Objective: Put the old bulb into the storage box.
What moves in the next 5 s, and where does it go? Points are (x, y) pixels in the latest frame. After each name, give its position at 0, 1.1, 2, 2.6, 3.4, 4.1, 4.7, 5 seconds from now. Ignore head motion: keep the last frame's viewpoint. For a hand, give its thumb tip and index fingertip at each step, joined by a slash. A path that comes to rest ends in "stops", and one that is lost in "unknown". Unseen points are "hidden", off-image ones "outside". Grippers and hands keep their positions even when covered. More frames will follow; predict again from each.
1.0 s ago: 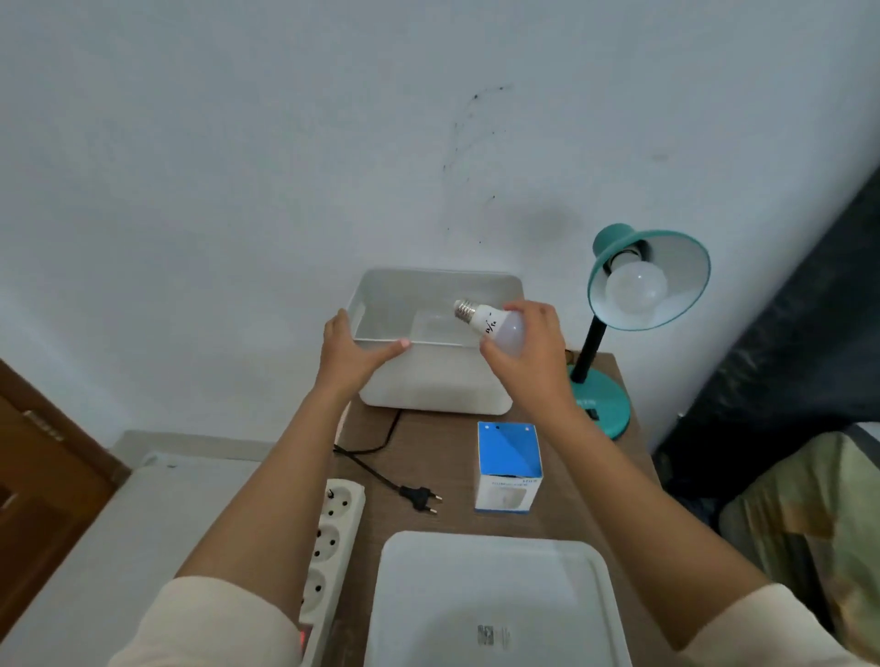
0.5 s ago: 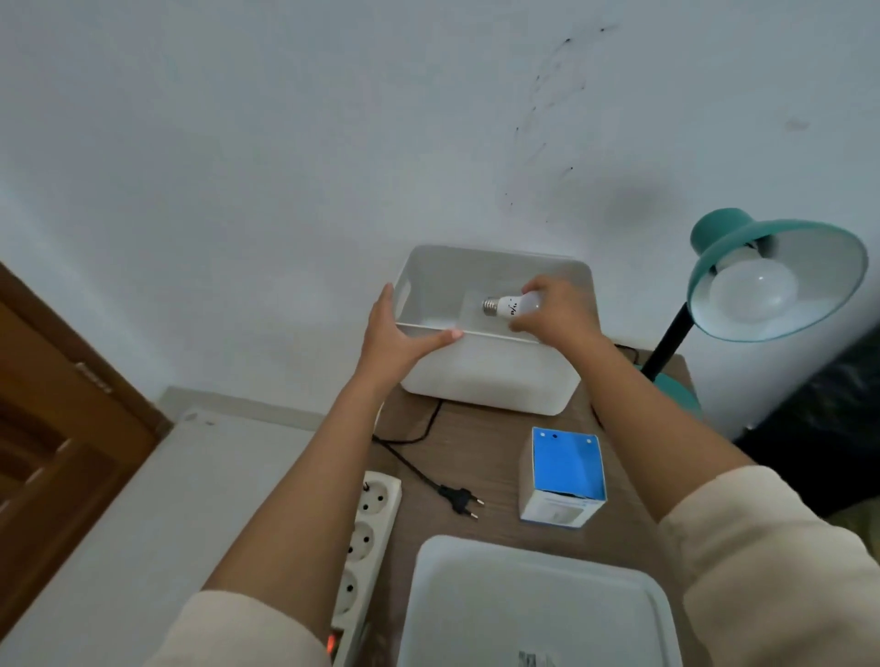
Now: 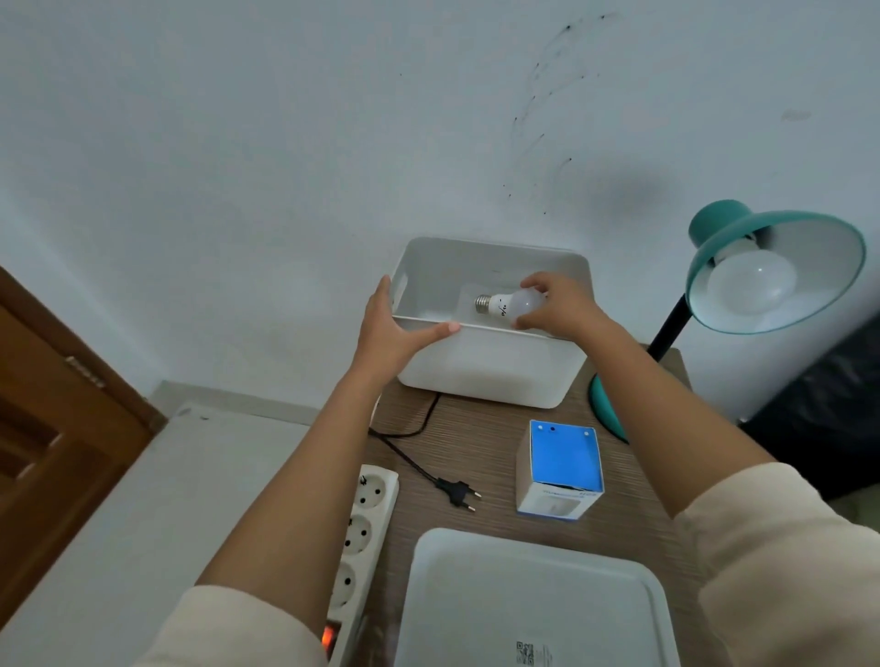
white LED bulb with black markings: (512, 305) (536, 331) (536, 331) hidden hidden hidden hidden hidden
white storage box lid: (533, 615) (535, 642) (550, 501) (496, 310) (493, 281) stops
left hand: (457, 323)/(387, 272) (452, 665)/(404, 601) (438, 541)/(383, 462) (425, 306)/(403, 286) (424, 268)/(393, 249) (423, 270)/(397, 257) (352, 475)/(319, 448) (393, 540)/(344, 486)
right hand: (513, 325)/(521, 284) outside/(669, 629) (688, 562)/(739, 489) (568, 321)/(586, 317) (569, 292)/(580, 298) (568, 294)/(575, 306) (461, 413)/(460, 380) (444, 476)/(441, 475)

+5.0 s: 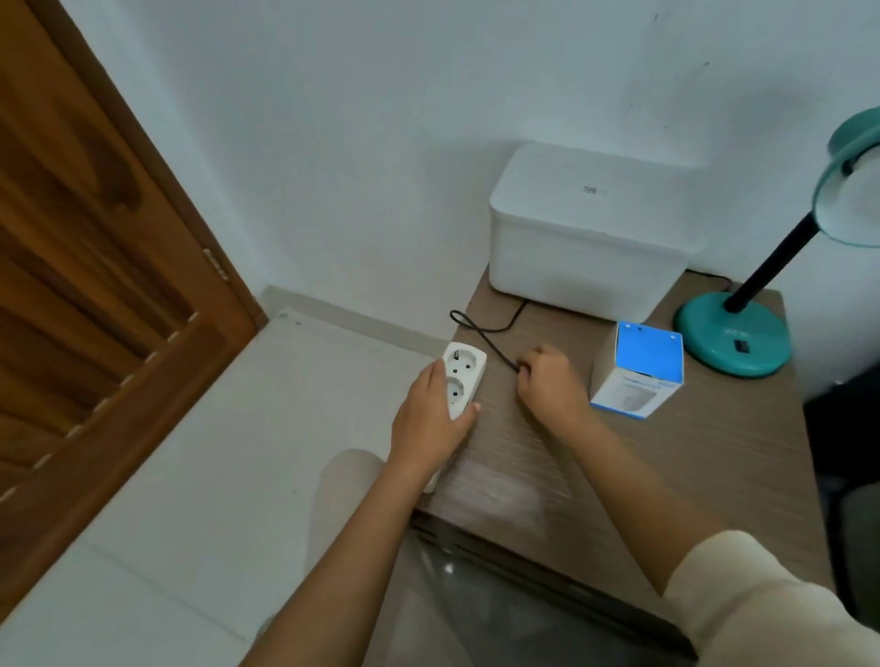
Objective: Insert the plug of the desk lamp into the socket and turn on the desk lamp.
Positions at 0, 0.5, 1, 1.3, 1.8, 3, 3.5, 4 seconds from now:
black lamp plug with cord: (527, 373) (488, 329) (462, 352) (462, 354) (460, 359) (471, 357) stops
left hand: (482, 397)/(443, 353) (473, 396)/(446, 355) (472, 399)/(450, 358) (470, 399)/(450, 357) (475, 397)/(453, 358) (711, 330)/(675, 304) (726, 331)/(687, 304) (725, 332)/(679, 304)
right hand: (526, 363)/(522, 365) (487, 319)/(492, 307) (464, 351)/(462, 340) (468, 349)/(465, 341) (462, 359)/(460, 354) (759, 338)/(786, 333) (755, 335)/(784, 324) (747, 338)/(792, 322)

